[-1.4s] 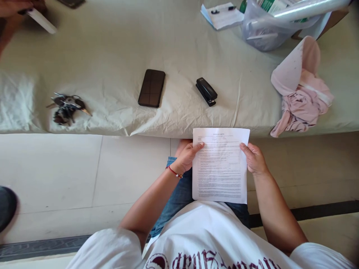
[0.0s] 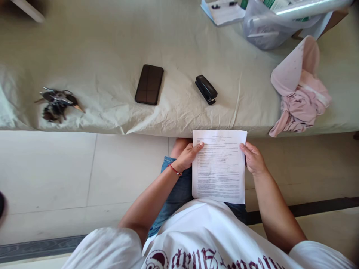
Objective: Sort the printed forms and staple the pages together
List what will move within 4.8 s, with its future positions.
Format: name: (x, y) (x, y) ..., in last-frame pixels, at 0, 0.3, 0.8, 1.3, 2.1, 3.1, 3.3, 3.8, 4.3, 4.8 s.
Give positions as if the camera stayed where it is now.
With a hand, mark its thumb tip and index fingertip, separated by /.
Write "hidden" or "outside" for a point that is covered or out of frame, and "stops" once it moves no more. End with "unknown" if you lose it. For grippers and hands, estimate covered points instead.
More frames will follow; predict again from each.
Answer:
stack of printed forms: (219, 166) (219, 158) (220, 163) (221, 164) (221, 163) (230, 149) (230, 145) (228, 144) stops
left hand: (206, 142)/(209, 148) (201, 138)/(205, 142) (203, 137)/(205, 141) (204, 136)/(203, 126) (201, 130)/(202, 130) (208, 123)/(209, 127) (207, 123)/(208, 131) (211, 130)/(209, 134) (210, 128)/(208, 134) (208, 127)/(208, 135)
right hand: (239, 143)/(236, 145) (248, 140)/(244, 145) (239, 145)/(239, 151) (241, 148)/(240, 153) (239, 146)/(240, 152) (253, 138)/(250, 144) (252, 136)/(251, 142) (251, 132)/(248, 138) (258, 126)/(254, 131) (216, 88)/(218, 75)

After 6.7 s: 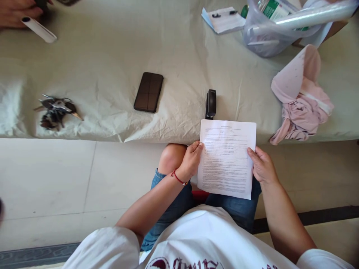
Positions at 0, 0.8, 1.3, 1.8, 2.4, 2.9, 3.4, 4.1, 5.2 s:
left hand: (208, 141)/(205, 148) (205, 129)/(200, 139) (202, 124)/(200, 130) (205, 127)/(200, 131) (201, 123)/(196, 139) (207, 137)/(198, 148) (207, 141)/(205, 151) (209, 156)/(210, 158) (199, 145)/(198, 149)
right hand: (246, 147)/(242, 146) (250, 150)/(245, 148) (247, 149)/(243, 147) (248, 149)/(244, 146) (246, 148)/(242, 145) (245, 148)/(242, 145) (244, 147)/(240, 145) (243, 148)/(240, 147) (239, 152)/(235, 148)

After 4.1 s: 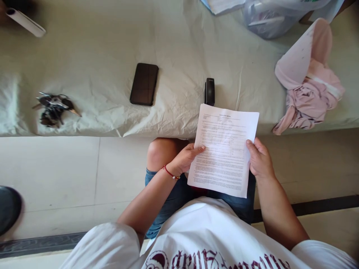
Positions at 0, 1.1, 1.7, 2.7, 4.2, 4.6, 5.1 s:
stack of printed forms: (223, 150) (221, 151) (220, 155) (223, 157) (228, 144) stops
left hand: (208, 147)/(210, 150) (198, 137)/(198, 141) (195, 132)/(196, 136) (198, 132)/(197, 139) (209, 77)/(213, 78) (211, 97)/(217, 83) (211, 105)/(216, 90)
right hand: (244, 139)/(241, 138) (240, 143)/(236, 139) (239, 146)/(234, 141) (242, 142)/(237, 141) (245, 129)/(244, 131) stops

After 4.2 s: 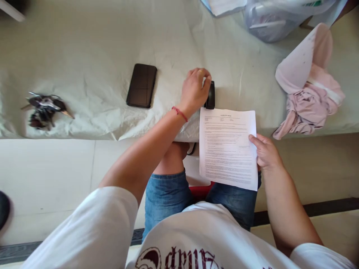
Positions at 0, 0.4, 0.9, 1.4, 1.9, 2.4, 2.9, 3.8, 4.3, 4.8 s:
stack of printed forms: (228, 149) (228, 148) (228, 150) (229, 150) (229, 149) (229, 150) (229, 160) (220, 122) (223, 100) (225, 129)
black stapler: (210, 96) (209, 98) (210, 97) (210, 98) (210, 98) (211, 98) (210, 99) hidden hidden (210, 77)
left hand: (210, 79)/(214, 81) (211, 100)/(217, 86) (211, 109)/(217, 93) (207, 109)/(217, 93) (207, 112)/(216, 95) (207, 111)/(216, 94) (189, 107)/(189, 113) (206, 118)/(206, 118) (195, 100)/(199, 103) (206, 117)/(207, 125)
right hand: (246, 134)/(244, 135) (246, 134)/(243, 134) (247, 135)/(244, 135) (247, 135)/(244, 135) (247, 135)/(244, 135) (247, 135)/(244, 136) (252, 146)/(244, 144) (250, 92)/(242, 98) unknown

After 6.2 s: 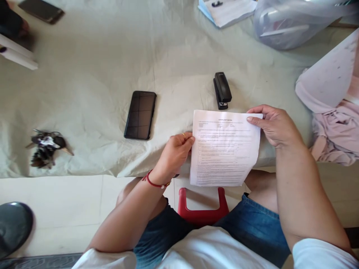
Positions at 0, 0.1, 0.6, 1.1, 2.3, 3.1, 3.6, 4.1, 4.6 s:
stack of printed forms: (224, 148) (223, 147) (227, 128) (230, 127) (233, 131) (234, 130) (237, 122) (241, 123) (244, 116)
left hand: (202, 134)/(202, 142) (199, 133)/(200, 138) (196, 123)/(193, 132) (205, 125)/(197, 131) (204, 126)/(194, 127) (200, 127)/(199, 131) (194, 126)/(188, 133) (195, 125)/(188, 132) (188, 123)/(182, 130)
right hand: (242, 118)/(248, 114) (244, 116)/(250, 112) (247, 121)/(248, 114) (245, 122)/(250, 112) (255, 125)/(256, 114) (255, 119)/(261, 113) (269, 112)/(274, 108) (277, 110)/(283, 107) (285, 113)/(293, 103)

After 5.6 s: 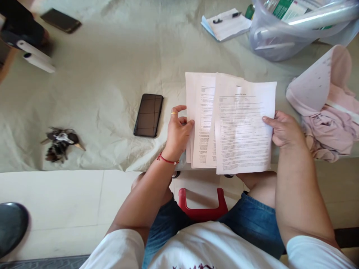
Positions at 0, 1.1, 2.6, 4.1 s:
stack of printed forms: (233, 123) (231, 122) (238, 117) (262, 115)
left hand: (194, 122)/(187, 111) (202, 122)/(199, 127) unknown
right hand: (259, 118)/(264, 115) (252, 115)/(262, 112) (281, 110)/(285, 107) (287, 113)/(296, 109)

